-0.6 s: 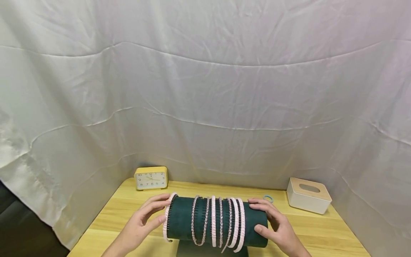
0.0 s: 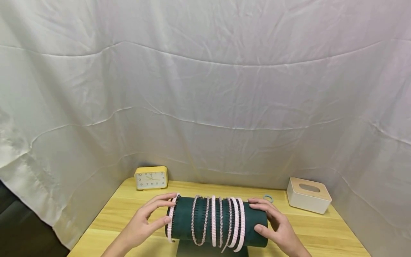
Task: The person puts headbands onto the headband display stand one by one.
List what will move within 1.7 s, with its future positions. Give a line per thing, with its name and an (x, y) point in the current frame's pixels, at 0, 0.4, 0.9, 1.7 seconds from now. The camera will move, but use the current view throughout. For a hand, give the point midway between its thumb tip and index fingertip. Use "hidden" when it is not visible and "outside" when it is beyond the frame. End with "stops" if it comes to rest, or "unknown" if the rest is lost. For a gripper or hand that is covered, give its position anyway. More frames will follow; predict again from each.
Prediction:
pale pink headband: (171, 214) (176, 215) (180, 216) (184, 216)
left hand: (174, 211) (178, 212) (183, 213) (187, 214)

